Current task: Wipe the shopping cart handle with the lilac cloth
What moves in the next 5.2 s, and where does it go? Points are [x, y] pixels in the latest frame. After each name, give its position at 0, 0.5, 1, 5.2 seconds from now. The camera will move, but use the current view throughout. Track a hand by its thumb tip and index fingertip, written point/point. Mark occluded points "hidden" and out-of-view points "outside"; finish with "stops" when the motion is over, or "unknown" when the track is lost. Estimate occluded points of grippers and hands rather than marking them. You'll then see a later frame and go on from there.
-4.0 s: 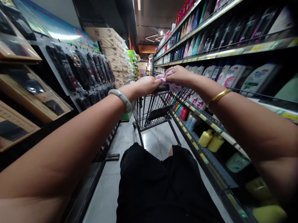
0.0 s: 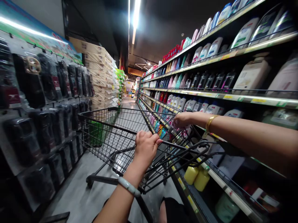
black wire shopping cart: [137, 142] [135, 145] [136, 147] [141, 155]
lilac cloth: [179, 127] [183, 129] [188, 131] [193, 120]
left hand: [161, 139]/[158, 143] [164, 140]/[159, 144] [163, 140]/[158, 143] [174, 126]/[169, 127]

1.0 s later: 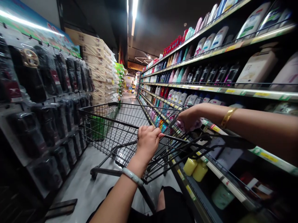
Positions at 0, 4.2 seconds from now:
black wire shopping cart: [137, 140] [142, 148]
lilac cloth: [189, 125] [194, 114]
left hand: [164, 133]/[159, 136] [175, 120]/[170, 121]
right hand: [188, 131]/[187, 128] [194, 117]/[194, 114]

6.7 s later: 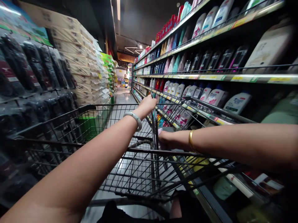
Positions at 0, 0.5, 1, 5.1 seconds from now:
black wire shopping cart: [126, 152] [130, 152] [135, 153] hidden
lilac cloth: [161, 138] [164, 116] [168, 90] [156, 159]

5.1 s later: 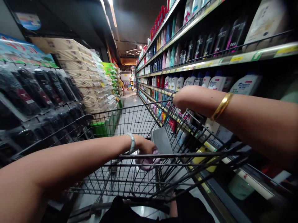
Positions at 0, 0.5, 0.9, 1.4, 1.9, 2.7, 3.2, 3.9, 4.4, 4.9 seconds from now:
black wire shopping cart: hidden [136, 157] [144, 154] [151, 153] [153, 153] [151, 153] [152, 152] [155, 152] [147, 151] [144, 151]
lilac cloth: [147, 160] [161, 129] [179, 127] [181, 133] [195, 136] [181, 129] [174, 114] [170, 126] [189, 129] [197, 132]
left hand: [152, 160]/[154, 155] [167, 130]/[166, 125] [185, 127]/[183, 123] [186, 134]/[184, 134] [201, 138]/[197, 137] [184, 127]/[181, 124] [182, 111]/[176, 108] [174, 127]/[174, 124] [191, 135]/[193, 127] [197, 137]/[199, 129]

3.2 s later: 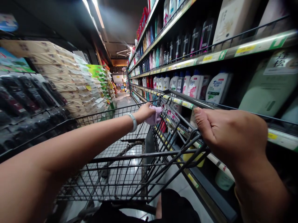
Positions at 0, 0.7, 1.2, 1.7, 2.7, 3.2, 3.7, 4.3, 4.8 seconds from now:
black wire shopping cart: [128, 156] [132, 155] [123, 155] [119, 156] [106, 156] [105, 155] [113, 147] [111, 144] [103, 144]
lilac cloth: [154, 115] [152, 127] [160, 130] [160, 133] [165, 156] [167, 168] [150, 177] [153, 169] [165, 154]
left hand: [160, 112]/[156, 109] [156, 127]/[157, 125] [160, 136]/[165, 127] [159, 139]/[163, 130] [127, 152]/[120, 159] [123, 149]/[117, 160] [115, 144]/[112, 155] [115, 136]/[113, 147] [164, 128]/[158, 134]
right hand: [198, 111]/[202, 125] [194, 115]/[203, 131] [192, 115]/[201, 129] [184, 119]/[190, 114] [157, 165]/[141, 168] [160, 177]/[146, 179] [154, 182]/[141, 183] [153, 175]/[141, 172] [163, 161]/[154, 155]

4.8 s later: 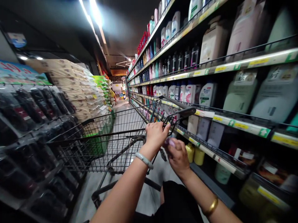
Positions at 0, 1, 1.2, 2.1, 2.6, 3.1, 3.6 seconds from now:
black wire shopping cart: [119, 141] [122, 139] [126, 140] [128, 140] [129, 142] [123, 145] [118, 147]
lilac cloth: [171, 144] [185, 108] [169, 114] [144, 115] [155, 108] [152, 109] [155, 111]
left hand: [169, 124]/[164, 130] [151, 136]/[151, 140] [141, 137]/[144, 142] [84, 126]/[96, 115] [119, 127]/[110, 136] [91, 128]/[83, 140] [67, 132]/[54, 145]
right hand: [170, 150]/[163, 145] [192, 113]/[182, 107] [167, 111]/[160, 113] [143, 113]/[138, 110] [150, 107]/[149, 106] [148, 108]/[148, 105] [155, 109]/[154, 104]

